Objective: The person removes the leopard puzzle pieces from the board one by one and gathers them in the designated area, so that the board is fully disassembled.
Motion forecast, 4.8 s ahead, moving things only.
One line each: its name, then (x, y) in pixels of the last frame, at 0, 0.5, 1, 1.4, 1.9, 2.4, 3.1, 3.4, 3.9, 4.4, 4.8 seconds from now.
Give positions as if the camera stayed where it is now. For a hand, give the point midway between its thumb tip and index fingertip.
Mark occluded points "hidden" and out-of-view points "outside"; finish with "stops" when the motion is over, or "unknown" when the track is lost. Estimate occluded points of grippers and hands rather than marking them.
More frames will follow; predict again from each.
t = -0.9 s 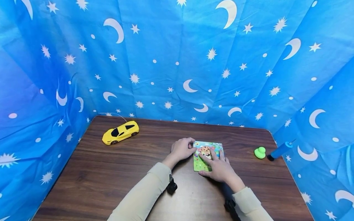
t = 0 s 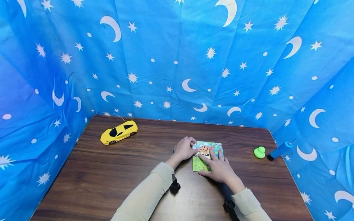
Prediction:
light blue and orange corner puzzle piece: (198, 146) (198, 146) (187, 142) (168, 141) (159, 143) stops
left hand: (200, 146) (199, 143) (186, 138) (168, 138) (159, 140) (159, 140) (167, 138) (178, 140) (198, 148) (206, 149) (205, 148)

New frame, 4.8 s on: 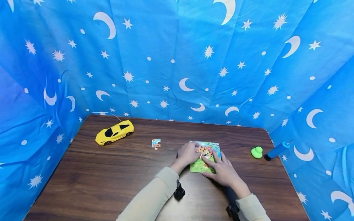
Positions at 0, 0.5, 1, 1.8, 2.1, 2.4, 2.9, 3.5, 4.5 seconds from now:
leopard forehead edge puzzle piece: (204, 146) (203, 147) (204, 146) (204, 146) (203, 145) (195, 142) (175, 142) (170, 143) (172, 143)
left hand: (202, 148) (202, 148) (202, 146) (202, 146) (201, 144) (192, 141) (172, 141) (167, 141) (173, 139)

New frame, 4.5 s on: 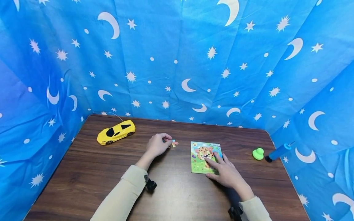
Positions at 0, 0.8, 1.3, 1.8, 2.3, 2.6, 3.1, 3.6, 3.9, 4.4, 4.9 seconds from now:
left hand: (175, 140) (199, 147) (209, 150) (214, 151) (214, 151) (214, 151) (214, 151) (214, 150) (214, 150) (215, 152) (214, 148)

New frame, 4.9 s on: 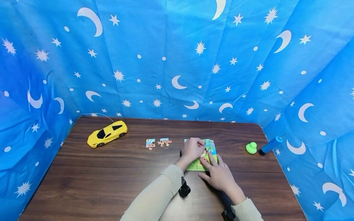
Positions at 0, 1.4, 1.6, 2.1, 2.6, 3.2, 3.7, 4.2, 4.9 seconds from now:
blue and green corner puzzle piece: (207, 144) (177, 142) stops
left hand: (207, 145) (178, 142) (178, 142) (180, 140) (189, 151) (192, 153) (192, 153) (192, 153) (191, 150)

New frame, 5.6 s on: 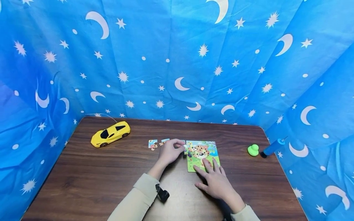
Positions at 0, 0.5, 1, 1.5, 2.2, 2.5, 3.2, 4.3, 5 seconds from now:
green edge puzzle piece: (189, 150) (164, 153) (152, 155) stops
left hand: (187, 145) (162, 149) (150, 151) (151, 151) (166, 149) (179, 151) (199, 155) stops

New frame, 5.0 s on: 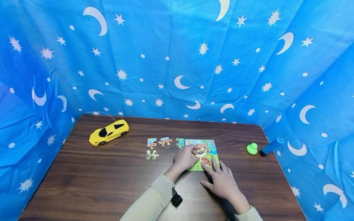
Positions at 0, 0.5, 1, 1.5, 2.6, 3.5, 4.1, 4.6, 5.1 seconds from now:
leopard face puzzle piece: (201, 153) (201, 153) (202, 152) (200, 152) (165, 154) stops
left hand: (201, 153) (201, 153) (203, 152) (201, 151) (166, 151) (166, 151) (183, 152) (204, 156) (209, 156)

